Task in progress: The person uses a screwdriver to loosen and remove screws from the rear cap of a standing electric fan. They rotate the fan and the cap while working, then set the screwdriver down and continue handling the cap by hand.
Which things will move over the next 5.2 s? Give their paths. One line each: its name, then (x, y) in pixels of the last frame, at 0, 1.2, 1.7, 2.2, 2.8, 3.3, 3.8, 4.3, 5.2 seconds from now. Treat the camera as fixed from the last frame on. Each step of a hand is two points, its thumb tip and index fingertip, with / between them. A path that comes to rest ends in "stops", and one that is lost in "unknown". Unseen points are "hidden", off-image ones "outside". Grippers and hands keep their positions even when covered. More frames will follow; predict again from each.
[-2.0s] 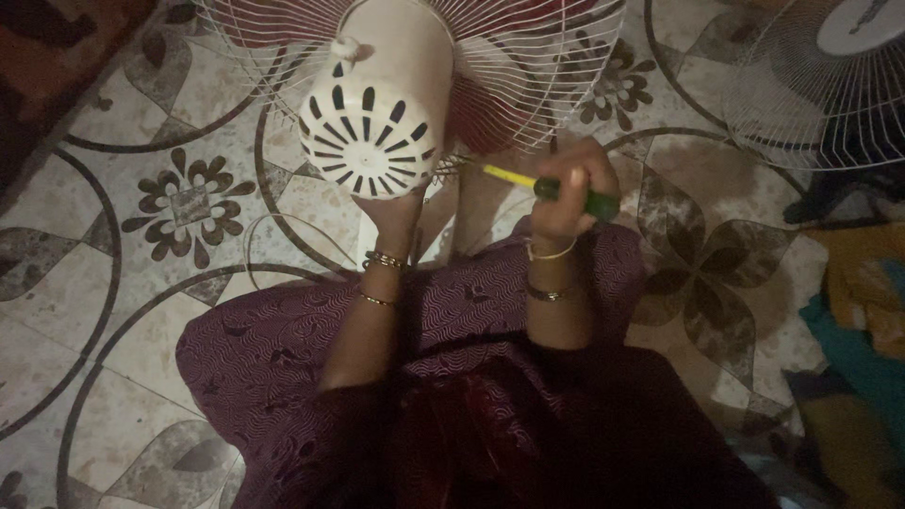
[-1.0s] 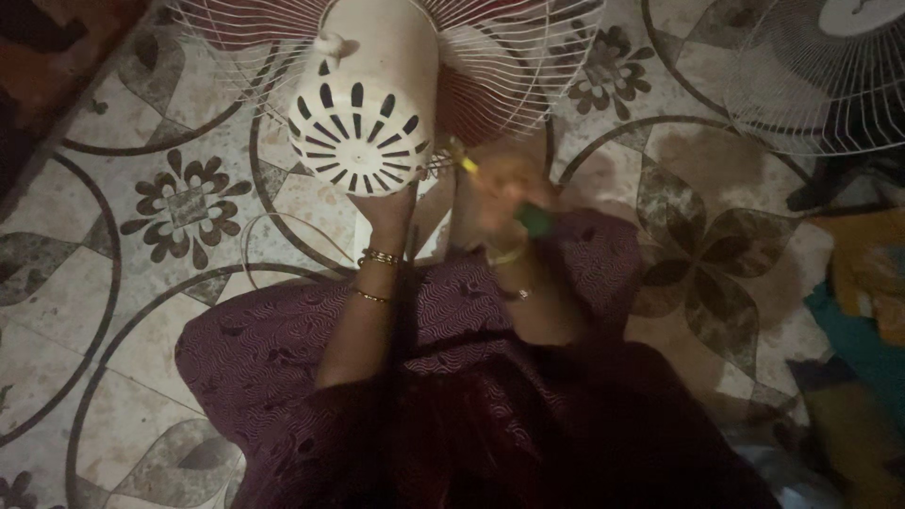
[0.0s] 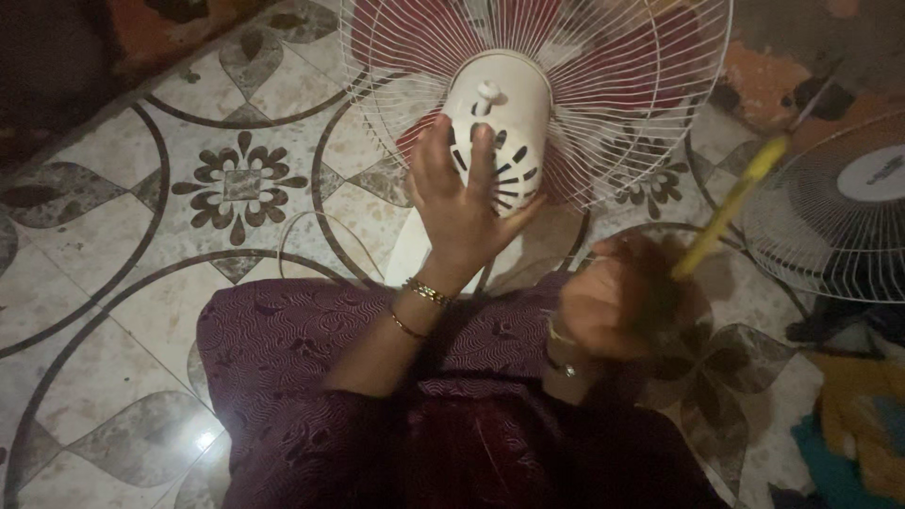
screwdriver with green handle and yellow shaft: (686, 266) (627, 238) (627, 318) (695, 366) (670, 325) (723, 312) (708, 336) (697, 333) (644, 303)
white electric fan with red blades: (493, 134) (489, 141) (491, 136) (495, 141) (490, 144) (489, 144) (494, 132) (495, 130) (494, 111)
left hand: (541, 193)/(482, 127) (521, 220)/(432, 158) (516, 230)/(430, 163) (540, 225)/(453, 176) (530, 216)/(447, 166) (514, 221)/(442, 175) (509, 223)/(444, 190) (505, 224)/(457, 185) (468, 196)/(455, 169)
right hand: (622, 264)/(621, 228) (604, 265)/(621, 236) (622, 309)/(669, 356) (670, 346)/(726, 390) (662, 305)/(719, 330) (732, 284)/(782, 317) (696, 337)/(759, 375) (682, 336)/(749, 375) (630, 300)/(706, 330)

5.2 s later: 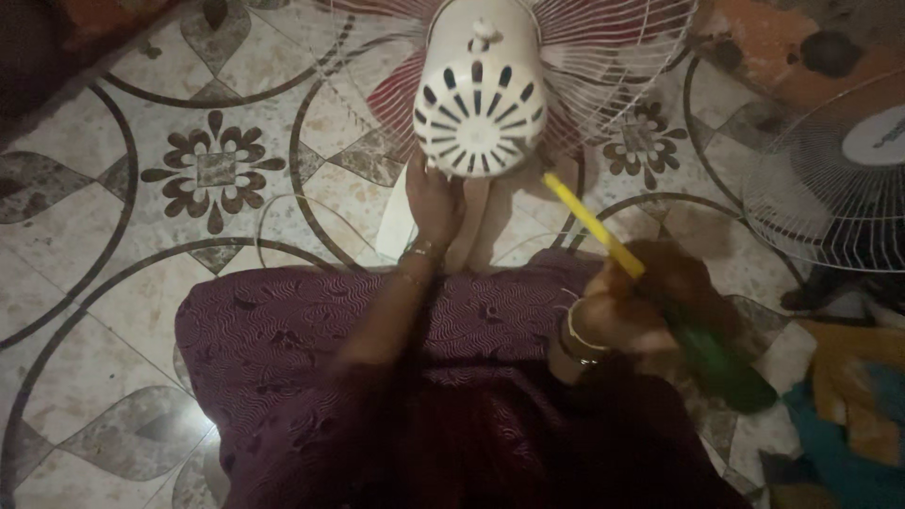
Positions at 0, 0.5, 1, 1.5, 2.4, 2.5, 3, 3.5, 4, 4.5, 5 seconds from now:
screwdriver with green handle and yellow shaft: (639, 274) (599, 222) (555, 207) (514, 216) (522, 226) (520, 224) (507, 206) (500, 181) (482, 188) (487, 186) (484, 178)
white electric fan with red blades: (481, 82) (474, 29) (478, 45) stops
left hand: (456, 174)/(442, 146) (485, 166)/(436, 127) (492, 183)/(519, 182) (486, 194)/(502, 193) (498, 206)/(510, 197) (499, 207)/(511, 198) (493, 201)/(507, 188) (499, 249)/(490, 209) (495, 226)/(471, 210) (490, 219)/(487, 195) (482, 219)/(487, 184)
right hand: (625, 272)/(704, 299) (618, 231)/(644, 221) (548, 235)/(574, 218) (495, 237)/(516, 228) (503, 245)/(523, 242) (502, 244)/(522, 240) (491, 233)/(514, 222) (498, 209)/(529, 184) (487, 265)/(507, 240) (479, 238)/(502, 227) (479, 235)/(497, 222)

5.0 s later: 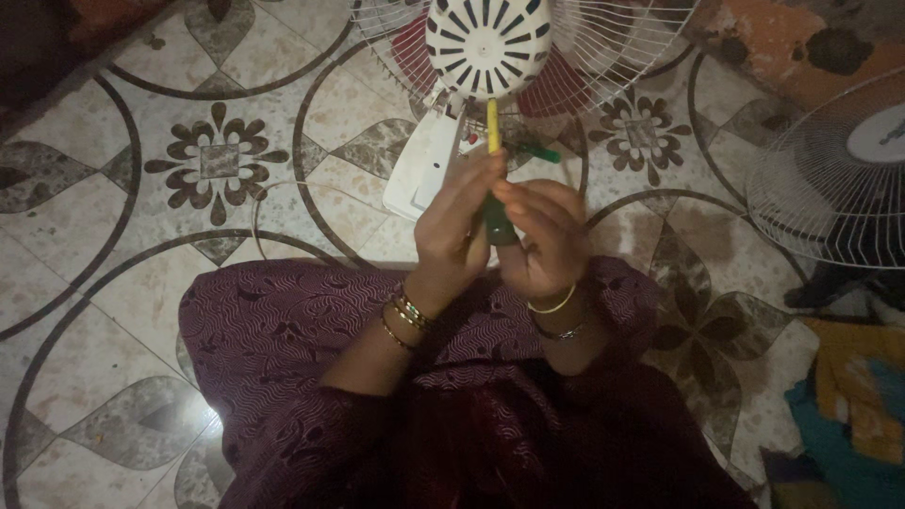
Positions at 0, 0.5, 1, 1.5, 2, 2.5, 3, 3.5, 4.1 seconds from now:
left hand: (491, 199)/(497, 163) (505, 203)/(498, 165) (519, 220)/(504, 173) (516, 216)/(506, 171) (501, 216)/(492, 176) (501, 212)/(494, 176) (500, 210)/(496, 179) stops
right hand: (488, 215)/(507, 201) (491, 221)/(507, 204) (483, 245)/(508, 217) (488, 235)/(517, 213) (466, 240)/(502, 207) (456, 248)/(496, 213) (455, 245)/(500, 207) (454, 249)/(496, 211) (451, 256)/(485, 218)

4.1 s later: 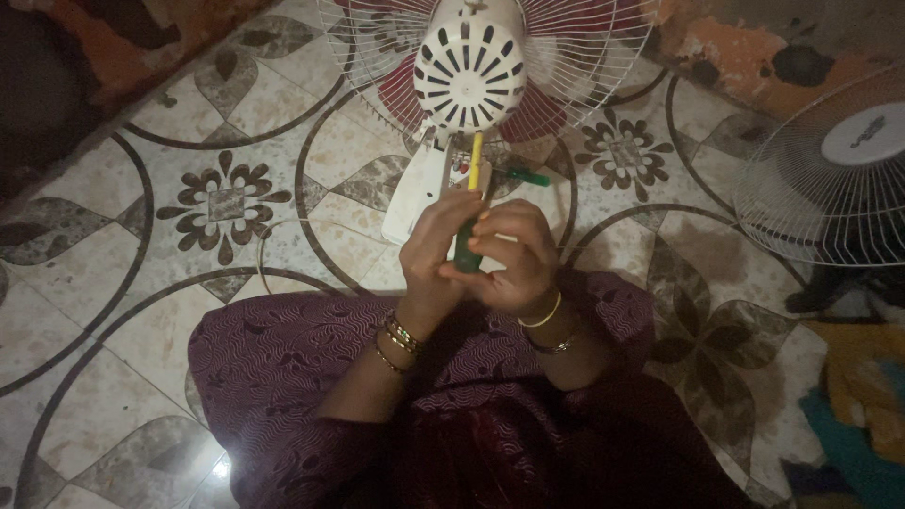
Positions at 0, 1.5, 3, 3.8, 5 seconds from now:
left hand: (484, 227)/(474, 197) (487, 233)/(462, 207) (484, 235)/(470, 205) (491, 240)/(473, 210) (483, 234)/(462, 216)

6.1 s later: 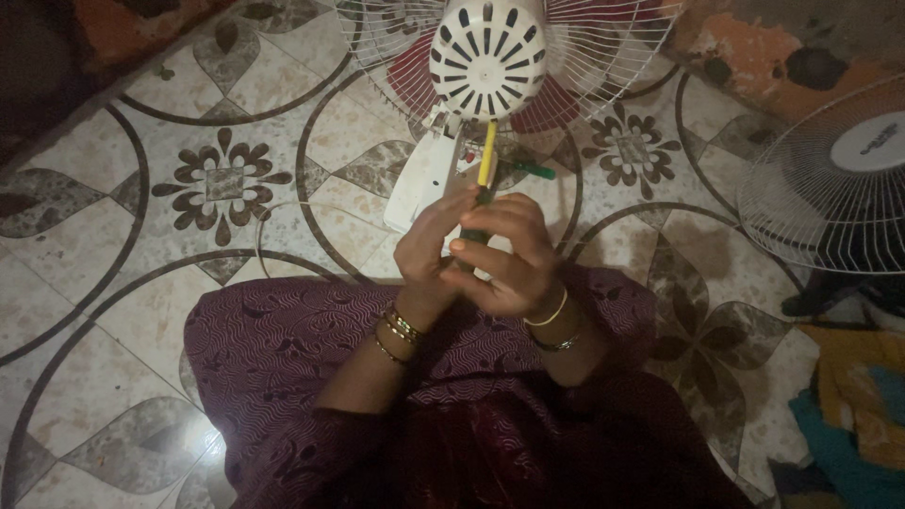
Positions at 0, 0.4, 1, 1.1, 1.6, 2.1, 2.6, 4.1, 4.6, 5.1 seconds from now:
right hand: (449, 269)/(464, 244) (462, 256)/(476, 230) (457, 262)/(475, 233) (450, 268)/(476, 234) (456, 262)/(474, 229) (469, 262)/(487, 233) (461, 254)/(488, 231) (438, 276)/(477, 240) (444, 278)/(478, 244) (453, 271)/(470, 232)

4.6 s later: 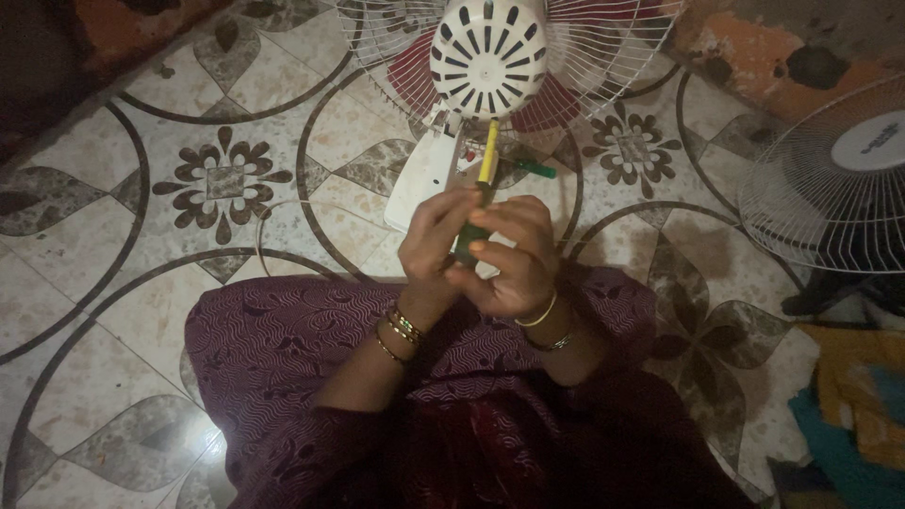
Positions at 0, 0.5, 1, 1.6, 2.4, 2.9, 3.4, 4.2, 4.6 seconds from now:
left hand: (492, 234)/(478, 194) (489, 233)/(477, 193) (483, 226)/(474, 193) (482, 234)/(478, 198) (496, 225)/(481, 173) (491, 226)/(486, 180) (484, 234)/(475, 201) (493, 237)/(459, 202) (475, 231)/(471, 190)
right hand: (445, 275)/(480, 242) (455, 268)/(472, 229) (443, 268)/(479, 227) (449, 268)/(484, 223) (461, 253)/(452, 244) (477, 247)/(510, 224) (453, 266)/(494, 229) (488, 240)/(482, 207) (483, 187)/(499, 159)

